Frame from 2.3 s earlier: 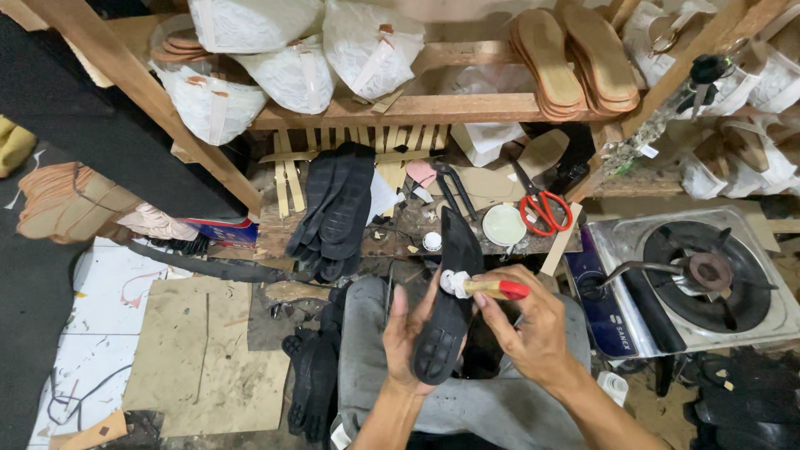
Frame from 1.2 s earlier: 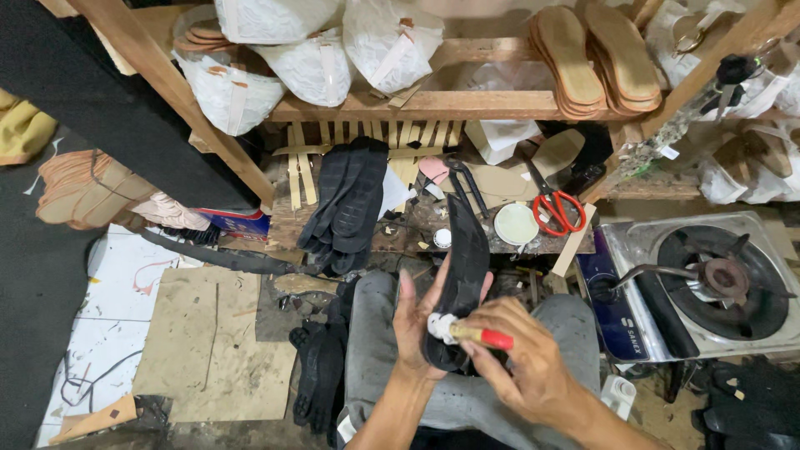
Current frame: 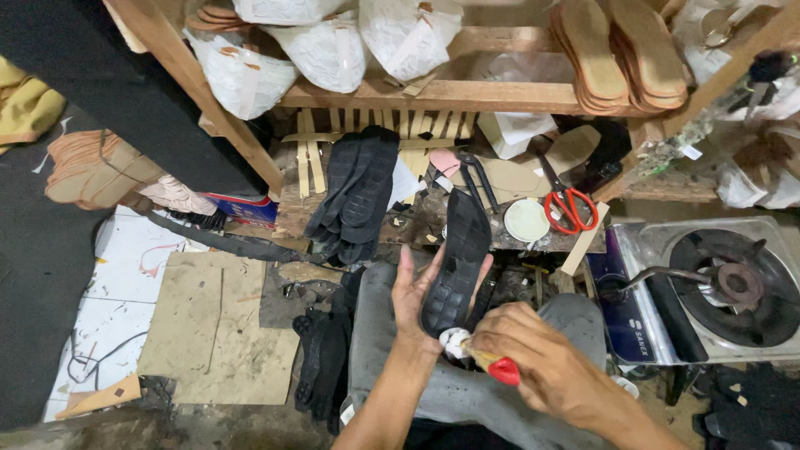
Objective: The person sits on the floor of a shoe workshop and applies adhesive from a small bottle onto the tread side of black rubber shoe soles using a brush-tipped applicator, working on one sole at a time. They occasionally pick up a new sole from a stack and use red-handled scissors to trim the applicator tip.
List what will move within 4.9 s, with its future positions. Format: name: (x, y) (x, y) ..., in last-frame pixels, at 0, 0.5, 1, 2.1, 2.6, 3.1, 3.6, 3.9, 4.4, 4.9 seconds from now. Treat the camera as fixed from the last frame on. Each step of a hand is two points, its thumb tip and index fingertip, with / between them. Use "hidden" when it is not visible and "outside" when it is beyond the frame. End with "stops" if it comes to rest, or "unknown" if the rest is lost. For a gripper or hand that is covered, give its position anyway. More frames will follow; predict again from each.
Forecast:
black rubber shoe sole: (458, 265) (426, 279) (435, 281) (454, 277) (453, 272) (470, 270) (485, 277) (477, 285) (471, 277) (461, 266)
red-tipped wooden brush with white cloth head: (480, 356) (555, 217) (555, 212) (493, 323) (459, 392) (472, 364) (479, 330) (498, 284) (498, 268) (482, 296)
left hand: (402, 246)/(463, 233) (373, 265)/(424, 245) (385, 266)/(437, 251) (403, 260)/(460, 239) (405, 250)/(463, 230) (417, 246)/(477, 232) (434, 252)/(492, 248) (429, 252)/(488, 246) (429, 249)/(480, 249) (422, 246)/(467, 233)
right hand: (504, 371)/(481, 343) (540, 221)/(552, 221) (545, 213)/(553, 206) (494, 339)/(486, 319) (468, 405)/(462, 373) (479, 378)/(471, 356) (483, 343)/(477, 327) (496, 299)/(492, 285) (498, 279)/(498, 268) (489, 311)/(487, 298)

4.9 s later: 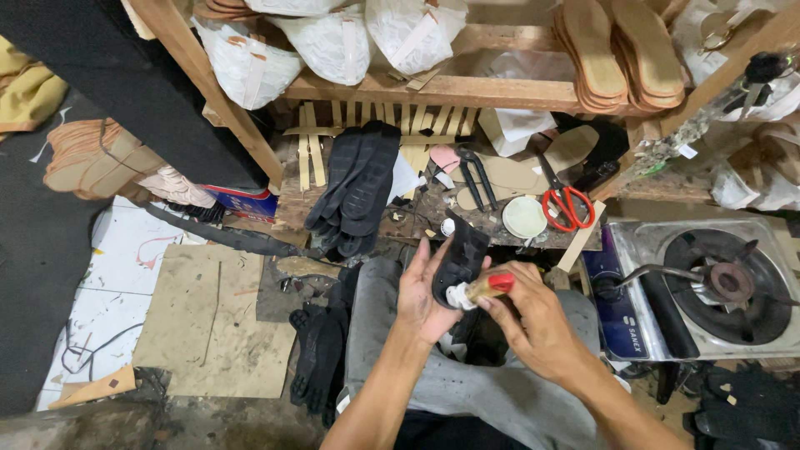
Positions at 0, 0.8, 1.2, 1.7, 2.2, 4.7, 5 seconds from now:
black rubber shoe sole: (460, 260) (445, 298) (447, 313) (453, 317) (435, 299) hidden hidden
red-tipped wooden brush with white cloth head: (480, 289) (466, 330) (505, 259) (495, 269) (456, 358) (768, 426) (659, 276)
left hand: (422, 239)/(466, 227) (423, 269)/(452, 244) (433, 284)/(460, 258) (435, 281)/(466, 261) (413, 266)/(451, 258) (268, 208)/(274, 191) (349, 279)/(378, 258)
right hand: (487, 303)/(485, 290) (474, 337)/(463, 316) (511, 264)/(508, 251) (489, 290)/(488, 270) (467, 358)/(461, 337) (780, 434)/(757, 415) (675, 282)/(656, 273)

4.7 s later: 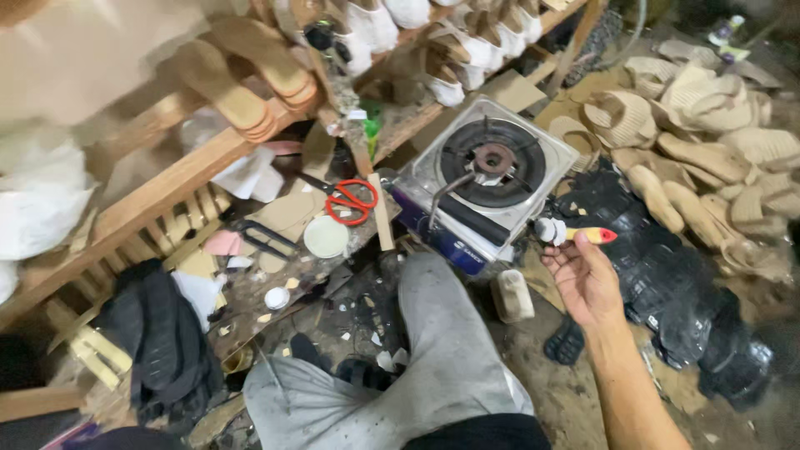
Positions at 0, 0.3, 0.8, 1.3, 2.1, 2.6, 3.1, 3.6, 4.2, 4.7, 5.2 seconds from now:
black rubber shoe sole: hidden (271, 427) (309, 420) (299, 430) (304, 438) (314, 429) (299, 431) (282, 444) (302, 388) (322, 327) (316, 328)
red-tipped wooden brush with white cloth head: (575, 234) (443, 195) (351, 207) (341, 206) (342, 205) (343, 217) (342, 208) (338, 218) (347, 200) (320, 290) (298, 334)
left hand: (70, 449)/(73, 421) (213, 428)/(232, 380) (275, 427)/(274, 383) (261, 437)/(269, 391) outside/(287, 414) (287, 433)/(286, 395) (267, 443)/(260, 401) outside/(243, 417) (265, 387)/(259, 350) (289, 321)/(280, 285) (285, 320)/(275, 288)
right hand: (583, 233)/(566, 233) (454, 191)/(439, 194) (351, 207)/(341, 208) (332, 215)/(336, 204) (333, 199)/(334, 209) (333, 223)/(332, 217) (328, 220)/(331, 210) (326, 228)/(332, 219) (325, 205)/(332, 204) (320, 304)/(318, 295) (304, 348)/(294, 339)

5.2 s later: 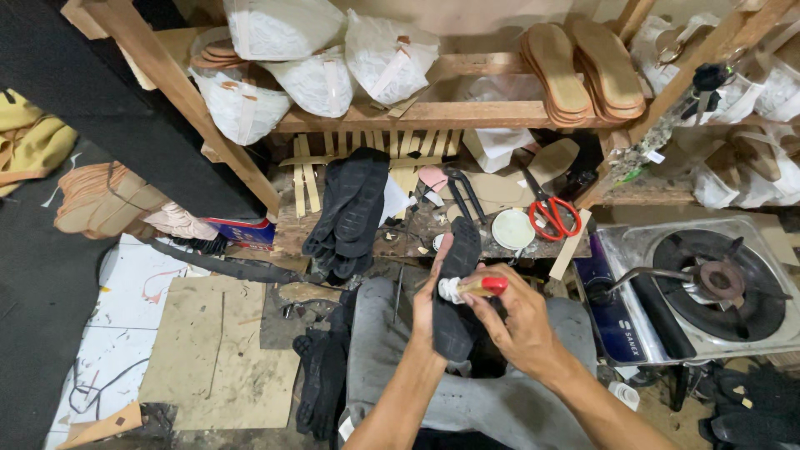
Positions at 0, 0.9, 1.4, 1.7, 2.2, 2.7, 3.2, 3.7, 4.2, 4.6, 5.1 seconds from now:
black rubber shoe sole: (455, 292) (454, 280) (446, 275) (446, 275) (437, 271) (437, 271) (437, 274) (438, 276) (440, 275) (447, 286) (443, 297)
red-tipped wooden brush with white cloth head: (472, 288) (459, 329) (455, 357) (454, 364) (512, 295) (493, 318) (482, 311) (473, 337) (462, 345) (484, 314) (553, 235)
left hand: (440, 268)/(449, 239) (439, 266)/(447, 237) (432, 255)/(438, 225) (430, 256)/(438, 226) (414, 248)/(429, 218) (414, 248)/(429, 218) (411, 249)/(431, 218) (412, 255)/(432, 223) (412, 256)/(433, 224) (422, 261)/(451, 229) (420, 266)/(458, 256)
right hand: (468, 301)/(468, 288) (462, 328)/(457, 309) (454, 365)/(447, 338) (450, 372)/(442, 346) (509, 304)/(501, 295) (495, 335)/(485, 299) (489, 323)/(481, 294) (471, 342)/(469, 319) (460, 346)/(458, 325) (483, 331)/(476, 309) (561, 240)/(547, 240)

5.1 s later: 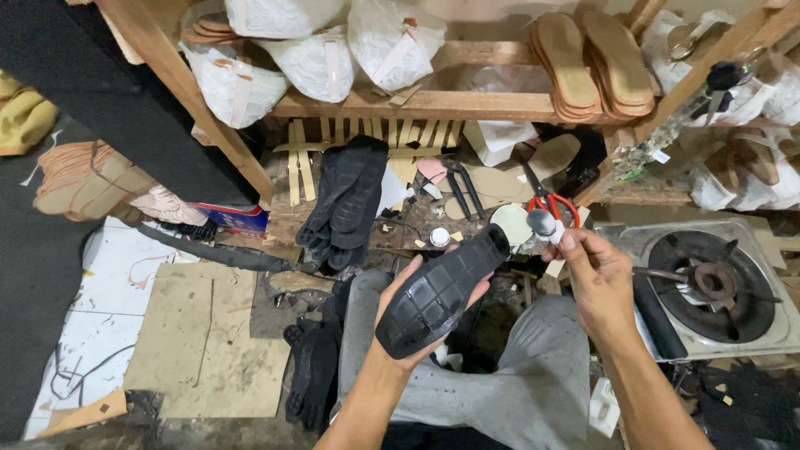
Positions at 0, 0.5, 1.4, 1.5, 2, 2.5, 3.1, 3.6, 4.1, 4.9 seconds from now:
black rubber shoe sole: (440, 292) (431, 265) (410, 341) (414, 334) (452, 325) (443, 317) (437, 306) (433, 308) (431, 311) (431, 326)
red-tipped wooden brush with white cloth head: (554, 233) (510, 281) (524, 231) (522, 227) (487, 262) (469, 297) (448, 332) (457, 335) (495, 285) (490, 293)
left hand: (417, 260)/(457, 251) (392, 254)/(420, 222) (394, 315)/(406, 281) (402, 308)/(414, 270) (416, 285)/(464, 264) (393, 274)/(457, 257) (378, 275)/(443, 252) (377, 273)/(445, 255) (373, 270)/(446, 255) (370, 283)/(448, 270)
right hand: (562, 238)/(547, 238) (525, 274)/(499, 271) (515, 235)/(521, 228) (517, 231)/(522, 225) (486, 277)/(486, 260) (466, 310)/(471, 294) (453, 339)/(454, 322) (464, 337)/(475, 326) (488, 310)/(495, 296) (487, 303)/(492, 288)

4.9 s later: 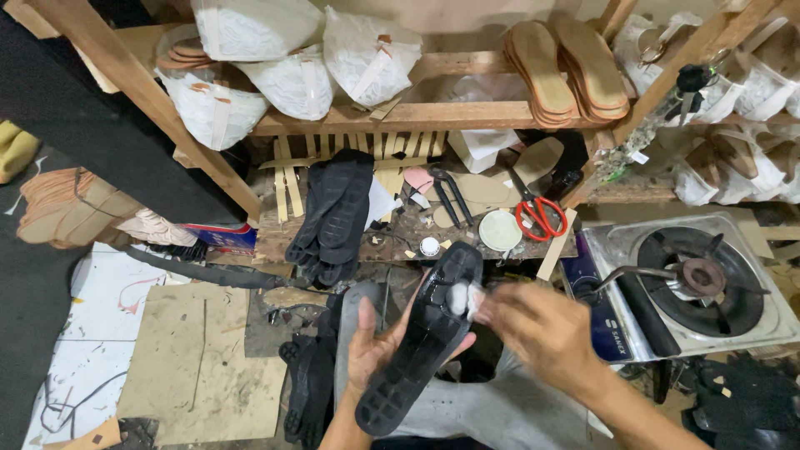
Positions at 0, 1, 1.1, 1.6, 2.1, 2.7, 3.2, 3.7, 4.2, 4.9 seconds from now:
black rubber shoe sole: (422, 337) (424, 352) (419, 358) (416, 354) (409, 349) (427, 323) (440, 291) (444, 281) (438, 279) (434, 276)
red-tipped wooden brush with white cloth head: (479, 302) (477, 271) (468, 287) (496, 288) (519, 230) (515, 237) (459, 312) (449, 324) (448, 327) (455, 342)
left hand: (359, 298)/(438, 280) (367, 307)/(440, 289) (370, 309)/(444, 293) (355, 314)/(426, 292) (369, 323)/(409, 305) (399, 319)/(420, 286) (384, 280)/(447, 257) (386, 274)/(443, 247) (385, 268)/(437, 244) (374, 261)/(435, 243)
right hand: (477, 312)/(480, 297) (477, 287)/(477, 272) (468, 299)/(472, 284) (502, 292)/(497, 275) (511, 231)/(517, 224) (507, 235)/(512, 230) (468, 317)/(465, 299) (455, 332)/(451, 313) (451, 348)/(446, 328) (465, 346)/(471, 331)

